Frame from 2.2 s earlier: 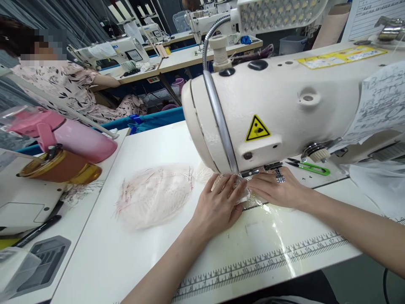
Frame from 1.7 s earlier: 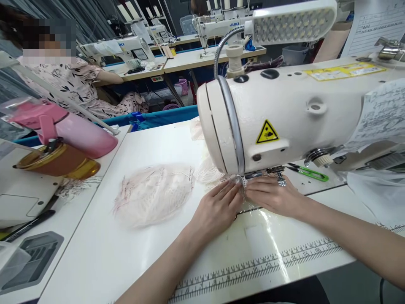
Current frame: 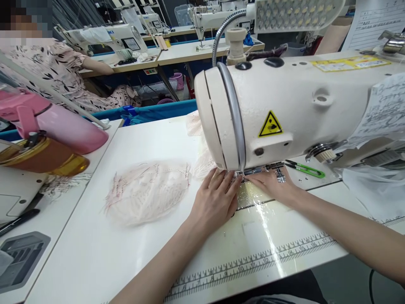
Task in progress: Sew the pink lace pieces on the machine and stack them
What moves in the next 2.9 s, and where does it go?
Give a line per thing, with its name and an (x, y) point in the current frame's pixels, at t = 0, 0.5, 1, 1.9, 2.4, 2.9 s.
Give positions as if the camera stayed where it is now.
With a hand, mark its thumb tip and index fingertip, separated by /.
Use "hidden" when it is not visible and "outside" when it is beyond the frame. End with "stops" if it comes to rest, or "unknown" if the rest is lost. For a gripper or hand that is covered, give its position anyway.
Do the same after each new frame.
pink lace piece: (210, 167) (209, 167) (209, 165) (204, 161) (217, 151) (214, 156)
left hand: (236, 194)/(242, 177) (235, 193)/(239, 177) (235, 192)/(239, 176) (233, 186)/(231, 171) (219, 140)/(219, 131) (214, 222)/(214, 200)

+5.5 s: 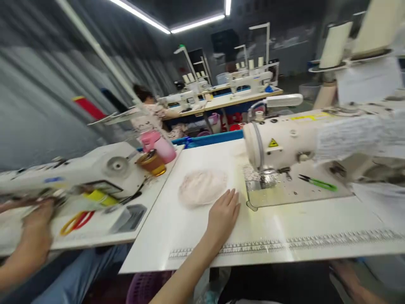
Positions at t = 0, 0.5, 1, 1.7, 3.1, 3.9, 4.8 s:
pink lace piece: (202, 187) (199, 187) (157, 180) (263, 208) (263, 207) (262, 205) (259, 195)
left hand: (236, 202)/(237, 192) (218, 183)/(220, 188) (141, 169)/(139, 170) (263, 197)/(262, 188) (267, 201)/(265, 184) (268, 202)/(267, 185) (260, 211)/(261, 209)

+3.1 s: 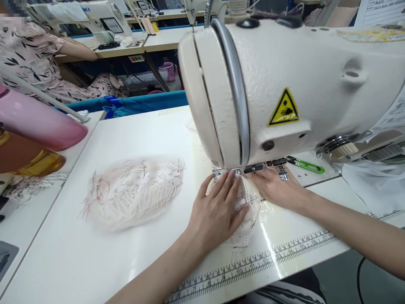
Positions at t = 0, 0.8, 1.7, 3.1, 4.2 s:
pink lace piece: (239, 207) (239, 207) (239, 197) (232, 190) (228, 183)
left hand: (247, 206)/(243, 178) (247, 206)/(245, 179) (237, 235)/(239, 229) (236, 208)/(242, 203) (234, 207)/(237, 199)
right hand: (261, 179)/(245, 170) (261, 179)/(246, 169) (265, 196)/(254, 200) (253, 200)/(246, 201) (249, 197)/(240, 199)

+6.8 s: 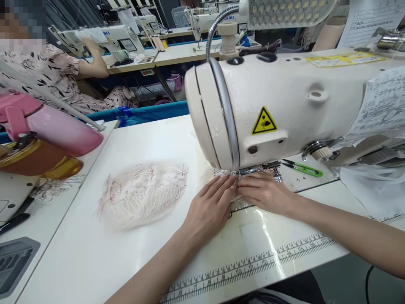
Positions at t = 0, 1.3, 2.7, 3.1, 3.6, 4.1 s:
pink lace piece: (223, 182) (225, 181) (217, 175) stops
left hand: (226, 198)/(237, 189) (234, 198)/(241, 181) (226, 197)/(236, 183) (229, 195)/(236, 180) (235, 195)/(239, 180) (237, 194)/(239, 179)
right hand: (244, 190)/(237, 194) (252, 182)/(245, 188) (246, 188)/(236, 192) (245, 188)/(237, 190) (253, 179)/(243, 182) (250, 177)/(239, 181)

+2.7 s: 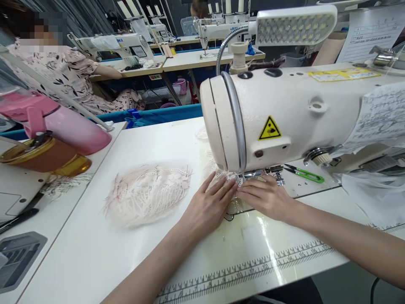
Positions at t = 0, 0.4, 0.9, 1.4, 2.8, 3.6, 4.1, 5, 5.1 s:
pink lace piece: (149, 194) (149, 194) (149, 194) (149, 194) (149, 194) (148, 196) (253, 227) (235, 211) (236, 210)
left hand: (229, 200)/(239, 186) (232, 197)/(239, 183) (237, 198)/(242, 183) (239, 197)/(242, 182) (236, 194)/(237, 179) (155, 189)/(165, 186) (265, 238)/(266, 224) (243, 198)/(246, 181) (242, 197)/(245, 180)
right hand: (248, 191)/(239, 195) (248, 191)/(239, 193) (256, 183)/(245, 185) (253, 180)/(242, 184) (247, 188)/(242, 179) (254, 184)/(250, 178) (260, 182)/(251, 180) (258, 183)/(247, 187) (257, 184)/(247, 185)

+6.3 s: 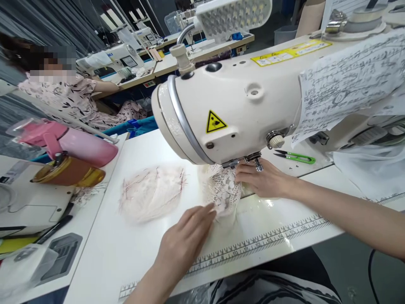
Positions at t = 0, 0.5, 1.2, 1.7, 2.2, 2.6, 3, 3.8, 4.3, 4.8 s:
pink lace piece: (221, 190) (218, 184) (219, 182) (220, 181) (219, 182) (218, 179) (218, 177) (217, 179) (214, 175) (212, 174)
left hand: (207, 225)/(219, 214) (220, 187)/(229, 188) (219, 196)/(234, 178) (227, 195)/(235, 176) (228, 195)/(238, 179) (219, 196)/(234, 180) (218, 193)/(230, 177) (229, 195)/(231, 177) (230, 192)/(232, 175) (224, 190)/(234, 179)
right hand: (249, 178)/(239, 183) (243, 181)/(235, 180) (242, 179)/(237, 186) (245, 176)/(241, 182) (244, 175)/(238, 178) (241, 181)/(233, 183) (236, 184)/(230, 185) (241, 181)/(236, 181) (242, 176)/(237, 176) (242, 175)/(236, 175)

